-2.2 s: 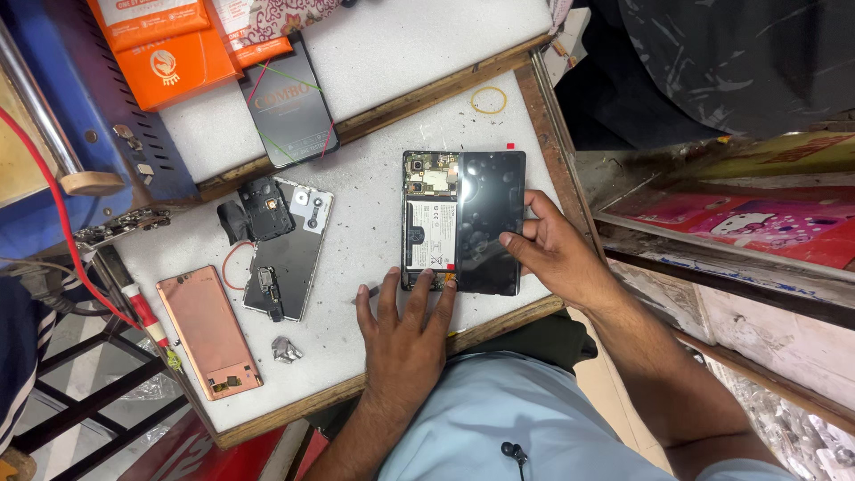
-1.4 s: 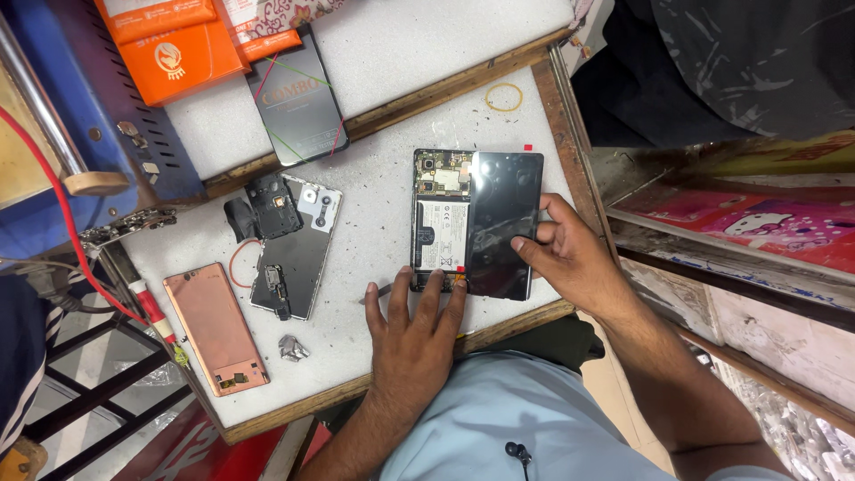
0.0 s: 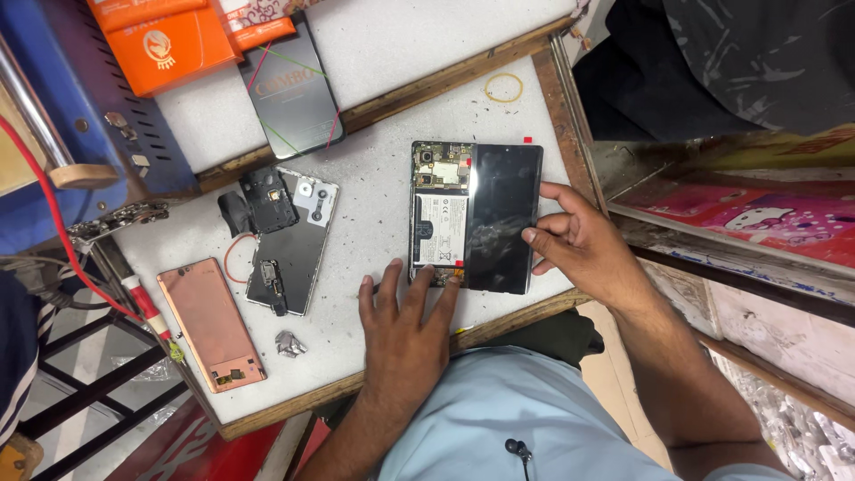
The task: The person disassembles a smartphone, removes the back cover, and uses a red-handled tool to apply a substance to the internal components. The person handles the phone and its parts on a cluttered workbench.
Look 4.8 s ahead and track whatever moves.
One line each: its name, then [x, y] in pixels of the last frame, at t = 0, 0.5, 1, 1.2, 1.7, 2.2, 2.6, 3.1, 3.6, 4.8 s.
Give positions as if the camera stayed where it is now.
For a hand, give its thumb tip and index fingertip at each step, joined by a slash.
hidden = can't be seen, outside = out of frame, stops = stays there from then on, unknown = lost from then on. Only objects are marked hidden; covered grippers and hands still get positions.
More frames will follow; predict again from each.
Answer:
black phone display panel: [502, 218] [502, 217] [500, 216] [499, 215] [422, 205] outside outside stops
opened phone body with battery: [440, 214] [440, 214] [440, 214] [440, 214] [440, 214] [440, 214] [440, 214] [421, 225] [422, 252] [422, 252]
black plastic motherboard cover: [266, 200] [266, 200] [266, 200] [266, 200] [266, 200] [266, 200] [266, 200] [266, 200] [256, 218] [276, 294]
left hand: [439, 318]/[451, 282] [458, 292]/[456, 271] [457, 278]/[455, 265] [449, 281]/[448, 265] [401, 251]/[356, 185] outside [140, 105]/[66, 51] [241, 330]/[222, 316] [272, 254]/[238, 178] [200, 323]/[262, 264]
right hand: [527, 235]/[526, 187] [526, 236]/[531, 185] [524, 234]/[527, 185] [524, 234]/[524, 185] [491, 223]/[474, 164] [496, 207]/[487, 186] [467, 218]/[453, 193] [462, 222]/[442, 191] [485, 190]/[464, 161] [480, 230]/[461, 193]

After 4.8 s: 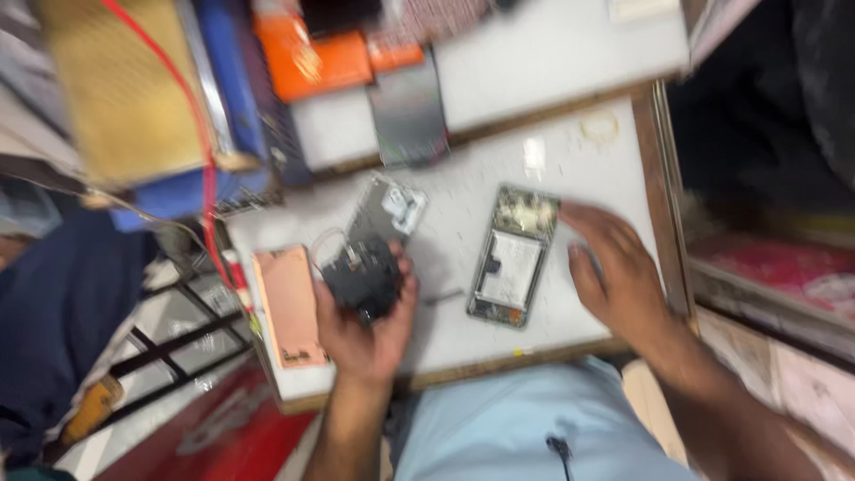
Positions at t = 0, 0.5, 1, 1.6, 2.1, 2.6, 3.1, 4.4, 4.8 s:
opened phone body with battery: [513, 257] [513, 257] [513, 257] [513, 257] [513, 257] [513, 257] [513, 257] [525, 285] [521, 284]
black plastic motherboard cover: [362, 278] [405, 294] [436, 302] [437, 344] [416, 342] [346, 341] [459, 317] [525, 279] [525, 278]
left hand: [313, 285]/[368, 246] [374, 296]/[413, 260] [439, 309]/[449, 271] [441, 361]/[450, 315] [409, 370]/[420, 316] [327, 387]/[341, 318] [481, 333]/[457, 290] [564, 285]/[537, 247] [570, 286]/[537, 249]
right hand: [574, 251]/[564, 212] [600, 265]/[582, 242] [637, 326]/[612, 309] [565, 393]/[546, 389] [566, 407]/[557, 400] [486, 355]/[474, 344] [579, 228]/[549, 192] [585, 274]/[568, 262] [583, 268]/[567, 260]

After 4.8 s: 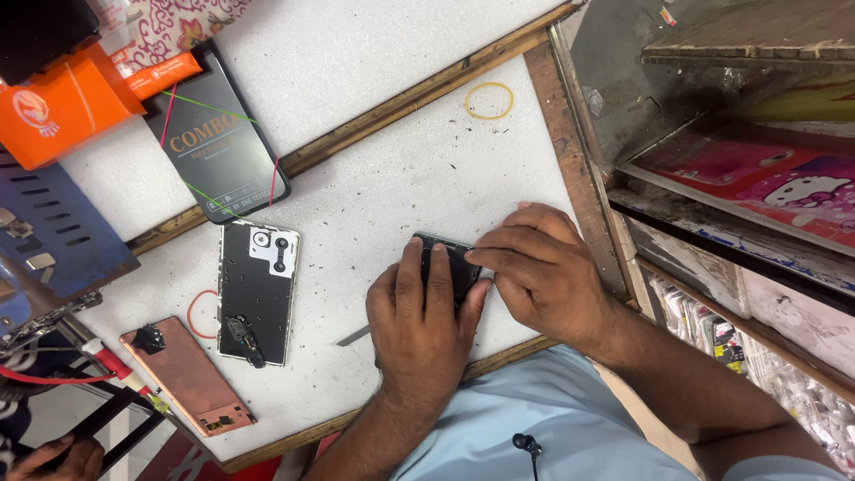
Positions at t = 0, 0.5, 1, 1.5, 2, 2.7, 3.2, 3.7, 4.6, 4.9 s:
black plastic motherboard cover: [446, 266] [443, 263] [447, 264] [442, 263] [425, 271] [389, 300] [442, 265] [439, 262] [452, 278] [485, 331]
left hand: [487, 283]/[438, 251] [485, 289]/[451, 254] [481, 296]/[458, 260] [479, 292]/[457, 260] [450, 302]/[427, 263] [377, 334]/[378, 277] [471, 294]/[439, 261] [472, 287]/[440, 254] [449, 313]/[434, 292] [470, 357]/[466, 362]
right hand: [498, 258]/[476, 256] [496, 261]/[475, 259] [520, 247]/[490, 248] [506, 246]/[480, 252] [516, 247]/[481, 244] [518, 252]/[484, 243] [504, 257]/[473, 253] [477, 277]/[461, 260] [477, 301]/[471, 265] [503, 327]/[505, 314]

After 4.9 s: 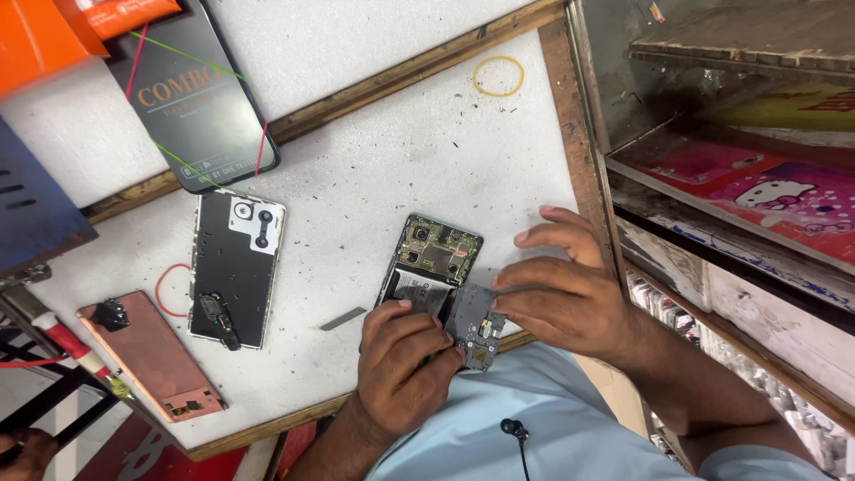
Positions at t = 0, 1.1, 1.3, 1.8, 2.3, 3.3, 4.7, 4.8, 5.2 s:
black plastic motherboard cover: [477, 325] [351, 375] [345, 378] [334, 350] [358, 317] [438, 253] [439, 257] stops
left hand: [460, 350]/[457, 356] [321, 404]/[308, 404] [327, 401]/[310, 402] [333, 365]/[299, 348] [393, 341]/[337, 329] [486, 284]/[437, 242] [471, 289]/[441, 241] [474, 293]/[445, 249] [476, 288]/[455, 243]
right hand: [495, 321]/[499, 308] [458, 245]/[452, 227] [401, 266]/[400, 257] [296, 299]/[272, 288] [396, 310]/[388, 287] [477, 251]/[469, 227] [486, 257]/[458, 246] [487, 256]/[459, 246] [481, 258]/[461, 238]

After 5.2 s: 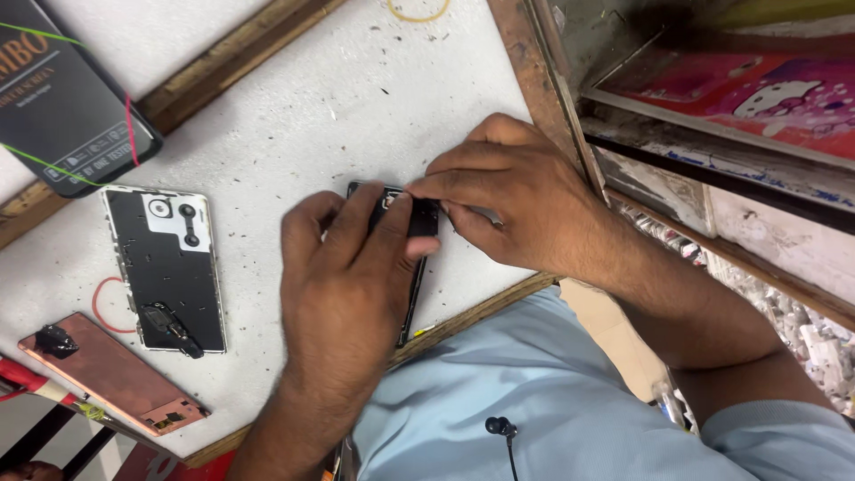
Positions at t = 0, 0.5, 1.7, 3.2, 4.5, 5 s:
left hand: [436, 243]/[404, 195] [418, 219]/[400, 191] [366, 247]/[365, 213] [411, 253]/[409, 215] [411, 253]/[383, 215] [351, 431]/[346, 383]
right hand: [443, 208]/[415, 189] [441, 207]/[423, 186] [455, 237]/[429, 220] [455, 234]/[428, 205] [426, 232]/[413, 193] [433, 228]/[419, 192]

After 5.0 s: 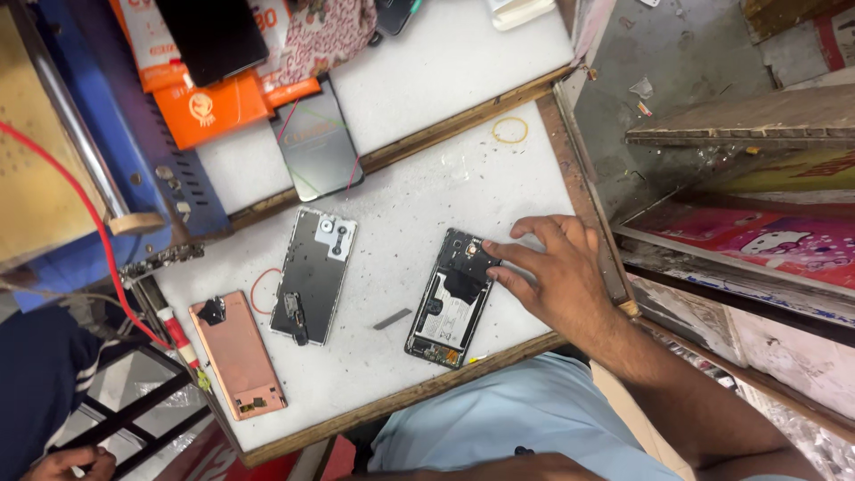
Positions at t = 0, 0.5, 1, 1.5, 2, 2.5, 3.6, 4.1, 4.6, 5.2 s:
left hand: [401, 442]/[401, 401] [114, 426]/[95, 418] [96, 438]/[76, 424] [421, 436]/[428, 391] [453, 297]/[466, 273] [455, 295]/[461, 281] [471, 296]/[474, 275] [472, 307]/[480, 277] [472, 309]/[484, 278] [471, 305]/[492, 275]
right hand: [493, 279]/[488, 250] [493, 273]/[488, 244] [494, 278]/[490, 250] [495, 276]/[486, 251] [504, 275]/[498, 248] [516, 267]/[500, 250] [499, 286]/[500, 265] [501, 270]/[502, 258] [501, 269]/[500, 256] [501, 270]/[496, 256]

